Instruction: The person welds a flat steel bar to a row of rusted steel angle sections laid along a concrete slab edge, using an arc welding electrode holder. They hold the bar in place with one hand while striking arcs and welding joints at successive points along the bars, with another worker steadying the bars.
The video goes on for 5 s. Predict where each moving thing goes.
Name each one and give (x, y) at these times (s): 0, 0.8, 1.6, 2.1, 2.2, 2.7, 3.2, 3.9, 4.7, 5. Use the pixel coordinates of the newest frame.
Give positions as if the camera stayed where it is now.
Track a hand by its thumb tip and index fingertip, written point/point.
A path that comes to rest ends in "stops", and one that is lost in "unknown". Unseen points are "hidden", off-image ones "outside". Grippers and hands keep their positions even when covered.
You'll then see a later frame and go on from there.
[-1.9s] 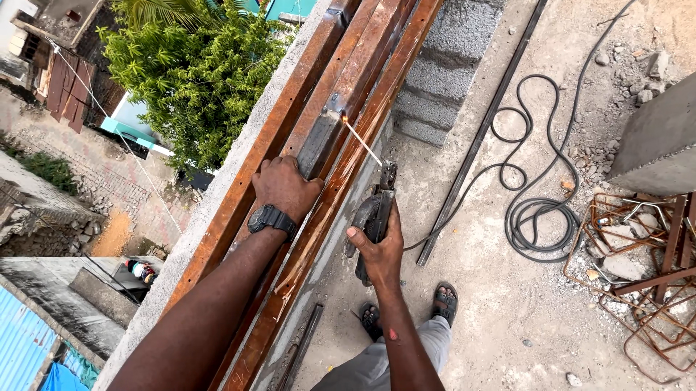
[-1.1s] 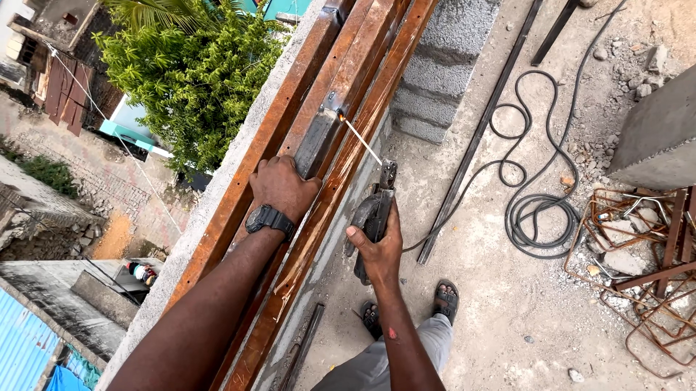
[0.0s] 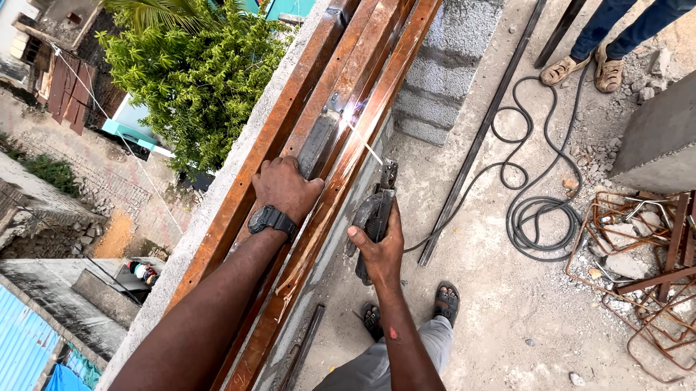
black welding electrode holder with rod: (375, 213) (376, 214) (376, 213) (380, 216) (380, 215) (377, 213) (378, 213) (386, 219) (444, 220) (471, 172)
long grey and rusty welded steel tube: (329, 117) (331, 115) (333, 115) (333, 116) (334, 116) (337, 116) (337, 116) (333, 114) (339, 131) (336, 138)
left hand: (316, 184)/(297, 176) (319, 184)/(296, 177) (322, 184)/(298, 177) (319, 184)/(298, 180) (320, 184)/(298, 177) (323, 185)/(302, 179) (323, 184)/(302, 177) (321, 184)/(299, 176) (339, 178)/(323, 170) (350, 189)/(312, 161)
right hand: (350, 229)/(388, 199) (351, 229)/(385, 200) (351, 227)/(388, 200) (355, 228)/(392, 201) (354, 229)/(391, 202) (353, 226)/(391, 199) (353, 228)/(391, 199) (362, 232)/(392, 203) (412, 245)/(455, 201) (455, 208)/(473, 149)

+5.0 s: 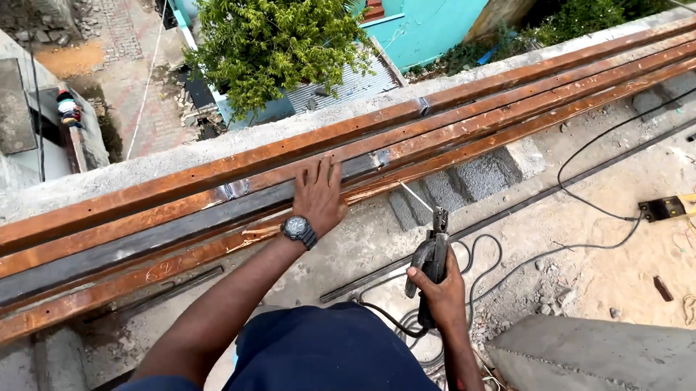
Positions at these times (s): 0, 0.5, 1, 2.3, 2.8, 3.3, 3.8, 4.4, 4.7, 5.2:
black welding electrode holder with rod: (433, 256) (444, 208) (440, 207) (438, 204) (436, 203) stops
left hand: (341, 203)/(335, 162) (414, 244)/(368, 216) (414, 241)/(366, 216) stops
right hand: (407, 271)/(443, 243) (415, 244)/(454, 198) (415, 241)/(454, 194) (413, 241)/(451, 190) stops

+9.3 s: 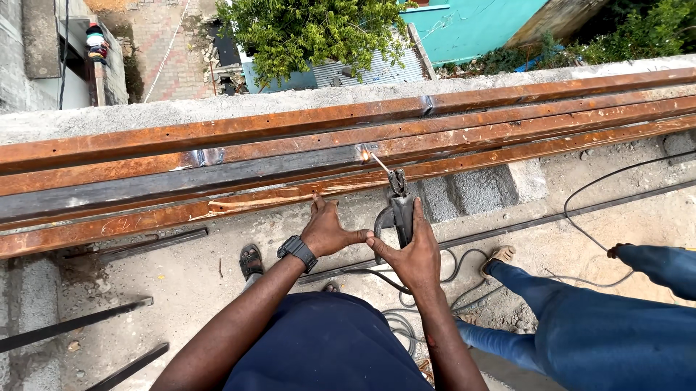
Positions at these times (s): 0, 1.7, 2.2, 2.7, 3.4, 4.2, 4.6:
black welding electrode holder with rod: (401, 211) hidden hidden hidden outside outside (395, 390)
long grey and rusty welded steel tube: (353, 155) hidden hidden hidden (333, 185) (335, 209) (333, 212)

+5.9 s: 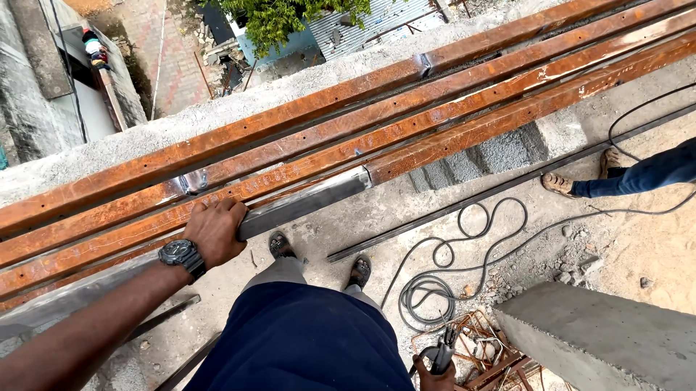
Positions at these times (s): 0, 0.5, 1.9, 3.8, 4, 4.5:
black welding electrode holder with rod: (442, 353) hidden (452, 338) hidden hidden hidden
long grey and rusty welded steel tube: (359, 179) (354, 168) (357, 145) hidden hidden hidden
left hand: (241, 245)/(239, 216) (221, 198)/(201, 197) (298, 190)/(277, 165) unknown

